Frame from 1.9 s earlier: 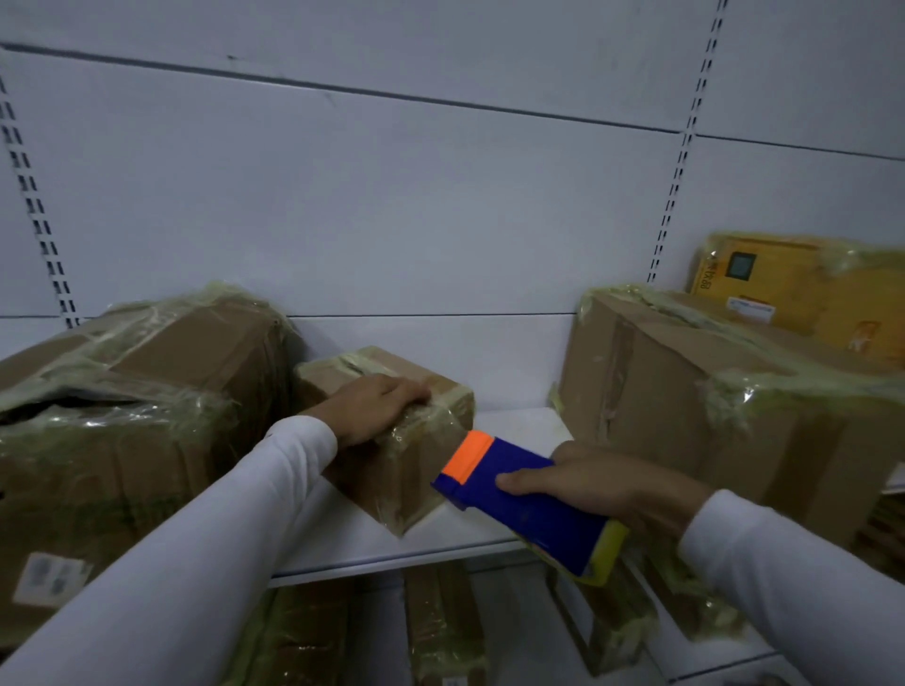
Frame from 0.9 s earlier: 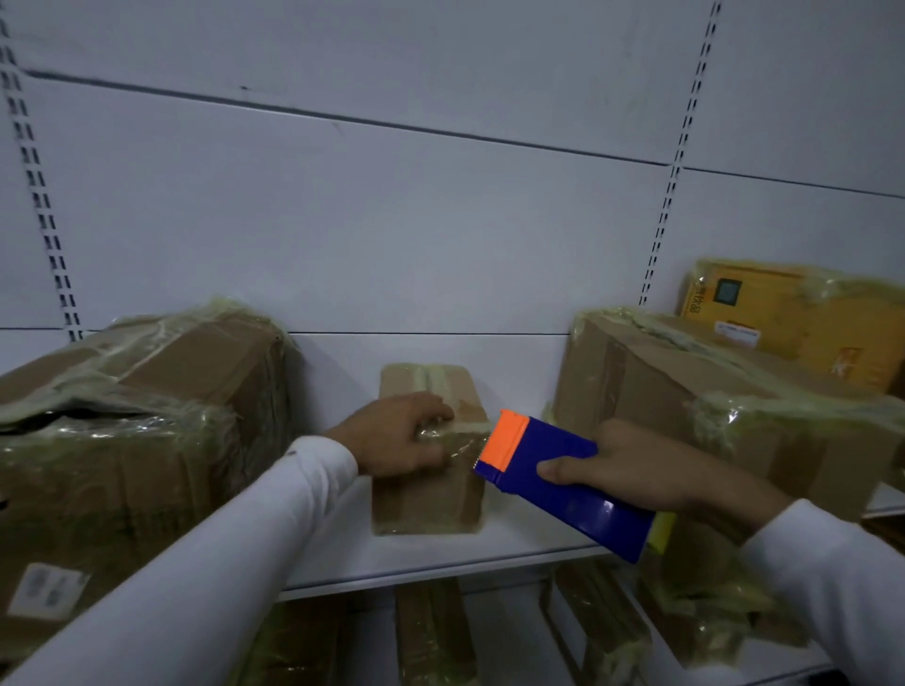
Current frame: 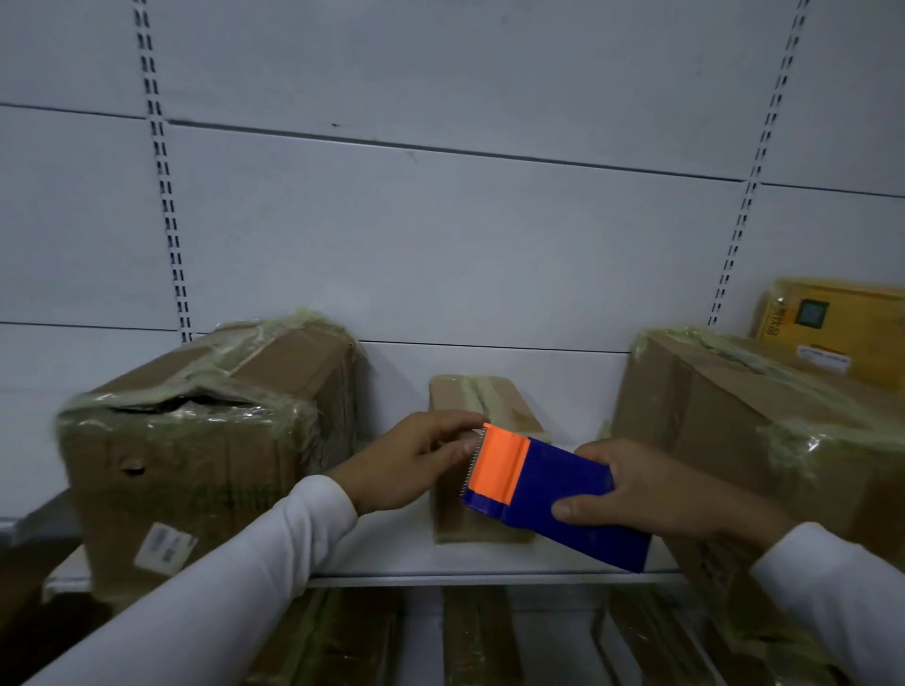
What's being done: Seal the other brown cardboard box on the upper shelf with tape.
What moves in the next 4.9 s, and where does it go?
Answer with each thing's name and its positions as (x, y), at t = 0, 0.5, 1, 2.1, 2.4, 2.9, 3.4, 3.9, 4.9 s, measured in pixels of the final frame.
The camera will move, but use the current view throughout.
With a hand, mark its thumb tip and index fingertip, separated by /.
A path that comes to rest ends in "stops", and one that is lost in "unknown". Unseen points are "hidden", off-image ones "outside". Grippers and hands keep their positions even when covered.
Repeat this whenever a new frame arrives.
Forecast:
blue and orange tape dispenser: (557, 495) (528, 492) (594, 447) (561, 443) (557, 448) (621, 475) (595, 490) (601, 501) (627, 462)
small brown cardboard box: (481, 455) (481, 455) (481, 455) (481, 455) (481, 455) (463, 467) (452, 464) (451, 468) (495, 463)
left hand: (469, 440)/(490, 425) (443, 440)/(446, 456) (416, 431)/(424, 447) (457, 429)/(457, 401) (461, 440)/(471, 400) (432, 462)/(452, 427) (491, 458)/(499, 420) (484, 466)/(497, 431) (450, 448)/(469, 431)
right hand: (552, 508)/(557, 488) (527, 502)/(527, 485) (580, 444)/(594, 444) (545, 438)/(561, 442) (543, 443)/(554, 450) (614, 467)/(629, 478) (582, 483)/(595, 490) (571, 497)/(610, 496) (602, 441)/(640, 475)

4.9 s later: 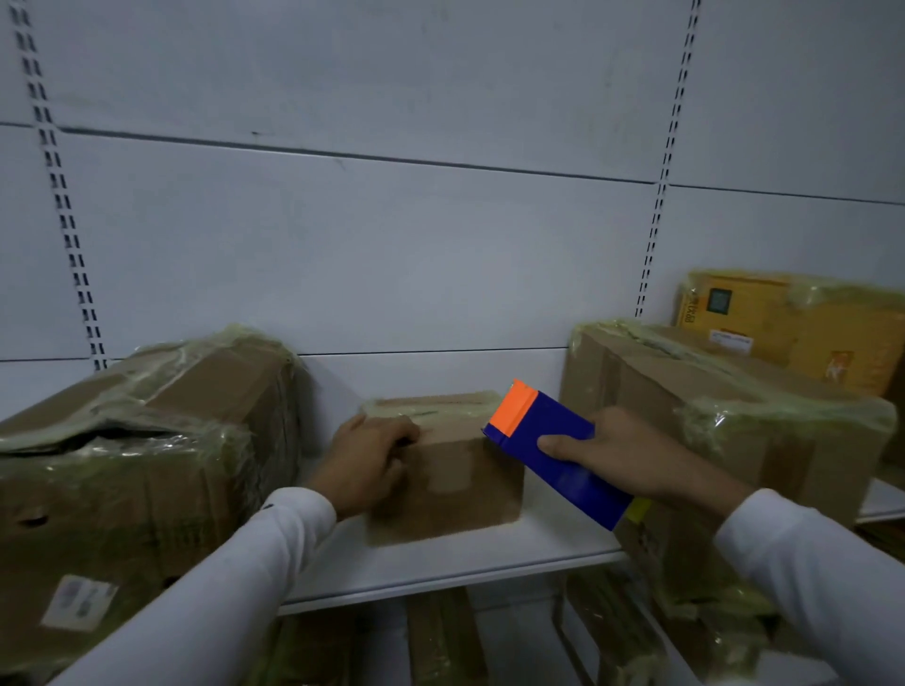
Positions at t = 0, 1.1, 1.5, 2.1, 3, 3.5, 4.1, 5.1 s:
blue and orange tape dispenser: (563, 453) (534, 487) (515, 492) (488, 509) (516, 459) (488, 452) (486, 456) (518, 463)
small brown cardboard box: (443, 467) (415, 465) (417, 462) (417, 462) (417, 462) (417, 462) (417, 462) (405, 459)
left hand: (396, 457)/(415, 437) (372, 472)/(397, 436) (414, 452)/(424, 416) (414, 479)/(430, 488) (328, 425)/(344, 450) (354, 455)/(350, 464) (380, 450)/(387, 425) (429, 413)/(431, 412)
right hand: (539, 435)/(575, 464) (520, 494)/(530, 490) (516, 512)/(513, 489) (490, 531)/(487, 503) (511, 466)/(518, 465) (469, 453)/(492, 455) (473, 459)/(485, 459) (511, 467)/(518, 465)

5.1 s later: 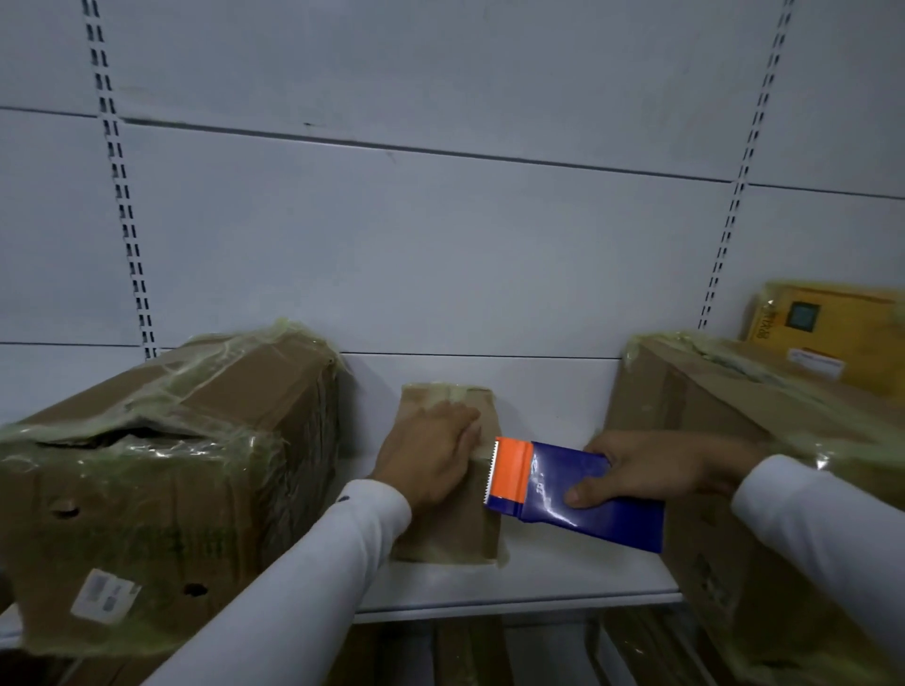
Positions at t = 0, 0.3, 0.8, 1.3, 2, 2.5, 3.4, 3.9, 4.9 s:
blue and orange tape dispenser: (573, 489) (582, 488) (586, 503) (590, 480) (600, 431) (486, 408) (403, 373) (392, 402) (221, 365)
small brown cardboard box: (447, 474) (448, 474) (447, 476) (441, 475) (485, 480) (471, 496) stops
brown cardboard box with holes and a white label: (163, 484) (163, 484) (163, 484) (163, 484) (163, 484) (184, 494) (203, 517) (227, 493) outside
left hand: (474, 425)/(475, 423) (465, 434)/(458, 440) (474, 442)/(463, 446) (505, 470)/(474, 448) (535, 459)/(490, 429) (279, 457)/(236, 397) (161, 504)/(188, 442) (90, 456)/(143, 407) (130, 325)/(188, 316)
right hand: (565, 493)/(571, 491) (575, 490)/(583, 496) (553, 500)/(596, 497) (565, 465)/(611, 482) (583, 420)/(621, 451) (468, 397)/(515, 430) (395, 362)/(426, 398) (379, 395)/(409, 419) (192, 379)/(251, 366)

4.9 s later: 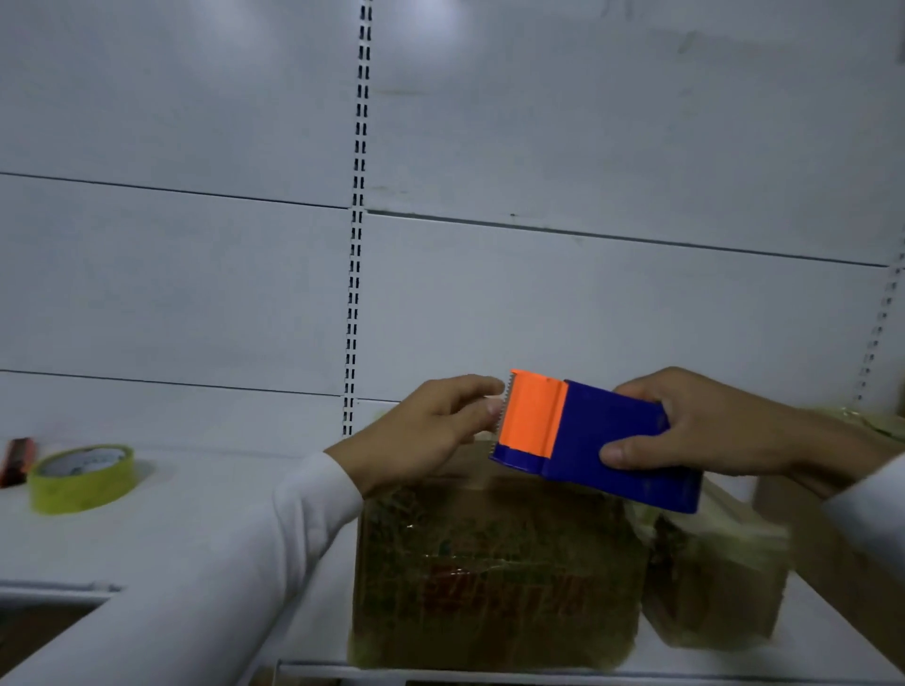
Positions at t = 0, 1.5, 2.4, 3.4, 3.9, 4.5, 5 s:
blue and orange tape dispenser: (595, 438) (577, 399) (570, 418) (646, 449) (599, 458) (678, 475) (685, 497)
brown cardboard box with holes and a white label: (498, 545) (498, 545) (498, 545) (498, 545) (498, 545) (459, 513) (455, 515)
left hand: (497, 398)/(514, 390) (341, 411)/(343, 430) (422, 395)/(418, 378) (403, 428)/(401, 410) (496, 429)/(492, 420) (500, 439)/(488, 436) (545, 451)/(537, 465)
right hand: (604, 453)/(597, 438) (552, 397)/(574, 414) (546, 415)/(564, 429) (641, 440)/(637, 464) (593, 448)/(590, 465) (651, 461)/(671, 482) (648, 500)/(683, 478)

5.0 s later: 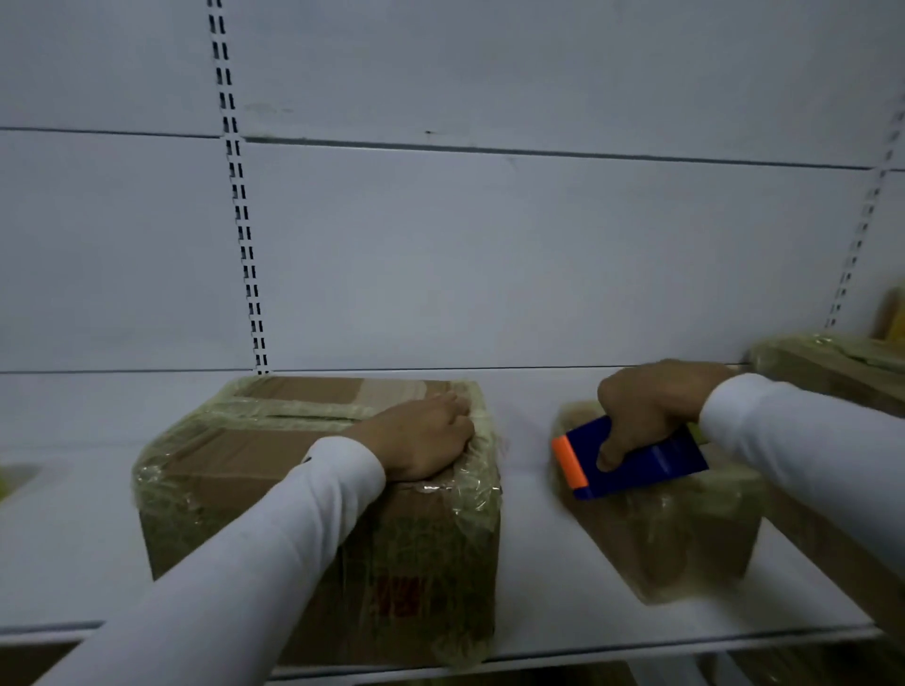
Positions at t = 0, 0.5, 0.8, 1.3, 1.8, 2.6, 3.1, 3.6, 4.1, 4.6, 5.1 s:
blue and orange tape dispenser: (631, 457) (620, 404) (658, 418) (635, 521) (521, 561) (375, 548) (415, 513) (454, 477) (452, 471) (458, 479) (585, 466)
brown cardboard box with holes and a white label: (325, 516) (350, 517) (409, 532) (332, 577) (304, 570) (333, 539) (333, 539) (333, 539) (333, 539) (333, 539) (325, 531)
left hand: (469, 417)/(462, 433) (509, 429)/(484, 424) (494, 460)/(510, 423) (396, 545)/(429, 450) (338, 517)/(360, 430) (237, 490)/(253, 509) (145, 457)/(161, 470) (154, 484)/(168, 497) (234, 506)/(250, 445) (305, 522)/(326, 447) (281, 521)/(313, 458)
right hand: (589, 463)/(630, 435) (589, 399)/(638, 404) (627, 409)/(667, 424) (599, 507)/(651, 523) (509, 596)/(519, 525) (371, 584)/(386, 535) (408, 537)/(428, 508) (405, 492)/(458, 476) (413, 475)/(455, 475) (422, 481)/(453, 479) (558, 483)/(579, 482)

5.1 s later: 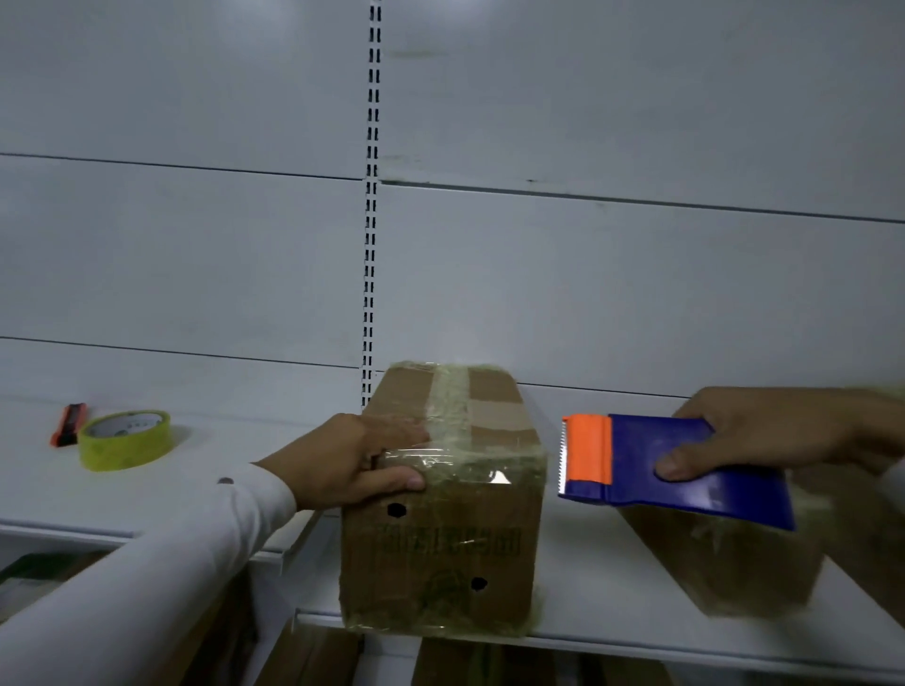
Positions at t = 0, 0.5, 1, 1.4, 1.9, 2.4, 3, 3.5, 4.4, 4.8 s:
blue and orange tape dispenser: (672, 465) (613, 491) (668, 512) (650, 529) (728, 503) (703, 477) (764, 490) (743, 482) (627, 494) (583, 521)
brown cardboard box with holes and a white label: (444, 498) (430, 496) (428, 496) (422, 497) (412, 495) (483, 502) (450, 488) (473, 522) (472, 519) (466, 524)
left hand: (422, 481)/(437, 439) (520, 478)/(518, 424) (508, 469)/(515, 430) (521, 482)/(502, 440) (525, 468)/(498, 458) (391, 454)/(429, 423) (592, 474)/(563, 440) (509, 523)/(532, 460) (404, 487)/(429, 440) (429, 454)/(451, 413)
right hand: (652, 474)/(662, 481) (600, 497)/(612, 499) (638, 519)/(660, 508) (609, 522)/(651, 493) (688, 489)/(738, 511) (687, 469)/(700, 483) (738, 468)/(778, 502) (740, 472)/(732, 484) (611, 495)/(619, 505) (577, 533)/(576, 515)

